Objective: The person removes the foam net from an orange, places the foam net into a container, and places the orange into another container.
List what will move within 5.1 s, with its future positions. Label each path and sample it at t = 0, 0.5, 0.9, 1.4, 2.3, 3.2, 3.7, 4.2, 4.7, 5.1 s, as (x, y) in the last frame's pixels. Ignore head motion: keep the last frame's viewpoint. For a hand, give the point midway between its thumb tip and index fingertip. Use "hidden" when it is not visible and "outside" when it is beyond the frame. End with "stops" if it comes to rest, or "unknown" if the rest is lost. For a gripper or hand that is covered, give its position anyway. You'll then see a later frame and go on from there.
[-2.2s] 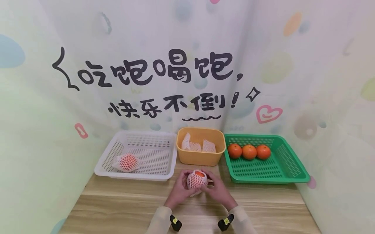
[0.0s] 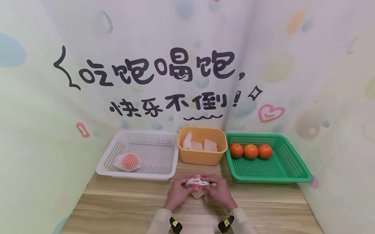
orange: (197, 188) (199, 189) (199, 189) (200, 188) (200, 189) (199, 189) (200, 188) (199, 188) (200, 188) (206, 183)
white foam net: (197, 186) (199, 186) (199, 185) (199, 184) (197, 171) (193, 137) (193, 136) (202, 143) stops
left hand: (196, 182) (195, 181) (194, 180) (194, 178) (192, 162) (190, 129) (190, 127) (190, 129) (191, 132) (196, 137)

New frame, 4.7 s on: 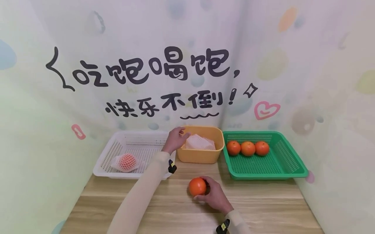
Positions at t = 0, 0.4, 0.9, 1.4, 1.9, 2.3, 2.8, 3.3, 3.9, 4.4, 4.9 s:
orange: (197, 187) (203, 181) (221, 169) (240, 157) (253, 152) (266, 149) (272, 153) (274, 159) stops
left hand: (187, 131) (193, 136) (208, 151) (228, 171) (237, 175) stops
right hand: (196, 186) (201, 180) (221, 168) (241, 156) (254, 151) (265, 147) (272, 150) (274, 159) (273, 159) (274, 155) (269, 151)

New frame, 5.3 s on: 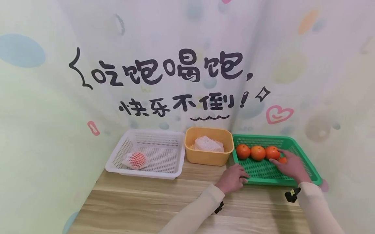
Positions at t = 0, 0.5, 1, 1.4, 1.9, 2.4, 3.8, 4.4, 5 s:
orange: (137, 160) (137, 160) (137, 160) (137, 160) (137, 160) (137, 160) (146, 156) (159, 151) (172, 150)
white foam net: (135, 161) (135, 161) (135, 161) (135, 161) (135, 161) (135, 161) (147, 157) (160, 153) (173, 150)
left hand: (247, 179) (246, 177) (229, 164) (209, 154) (178, 142) (157, 146) (149, 157) (162, 151) (174, 148)
right hand: (273, 155) (260, 158) (243, 168) (241, 177) stops

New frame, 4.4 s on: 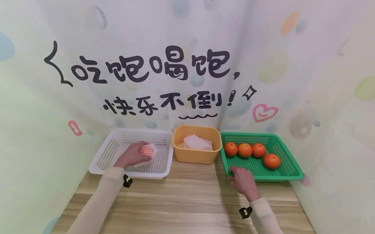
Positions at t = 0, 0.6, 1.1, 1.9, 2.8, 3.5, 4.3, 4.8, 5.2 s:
orange: (146, 151) (159, 150) (174, 156) (191, 173) (192, 185) (192, 188) (193, 189) (193, 191) (191, 196)
white foam net: (146, 153) (160, 150) (176, 156) (192, 175) (192, 184) stops
left hand: (150, 151) (162, 148) (177, 154) (193, 171) (192, 183) (191, 180) stops
right hand: (228, 176) (228, 175) (219, 166) (196, 172) (193, 184) (195, 182) (196, 184) (197, 181) (193, 186)

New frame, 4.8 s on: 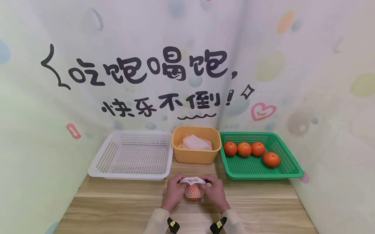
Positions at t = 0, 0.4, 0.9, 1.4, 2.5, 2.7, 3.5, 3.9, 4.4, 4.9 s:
orange: (193, 192) (191, 196) (195, 193) (196, 194) (197, 194) (196, 194) (196, 194) (199, 189) (212, 175) (233, 159)
white foam net: (193, 187) (194, 186) (194, 184) (188, 169) (180, 133) (179, 133) (183, 138) stops
left hand: (189, 181) (189, 180) (188, 178) (184, 165) (177, 126) (176, 127) (179, 127) (182, 131) (196, 142) (219, 163)
right hand: (197, 181) (193, 186) (193, 188) (193, 194) (193, 193) (193, 194) (193, 193) (196, 188) (210, 172) (231, 156)

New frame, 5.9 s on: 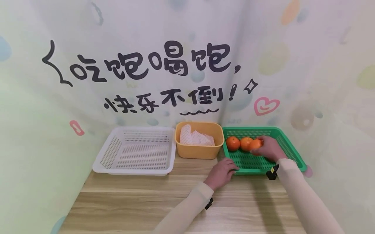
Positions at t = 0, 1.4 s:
orange: (257, 147) (257, 156)
right hand: (253, 145) (253, 153)

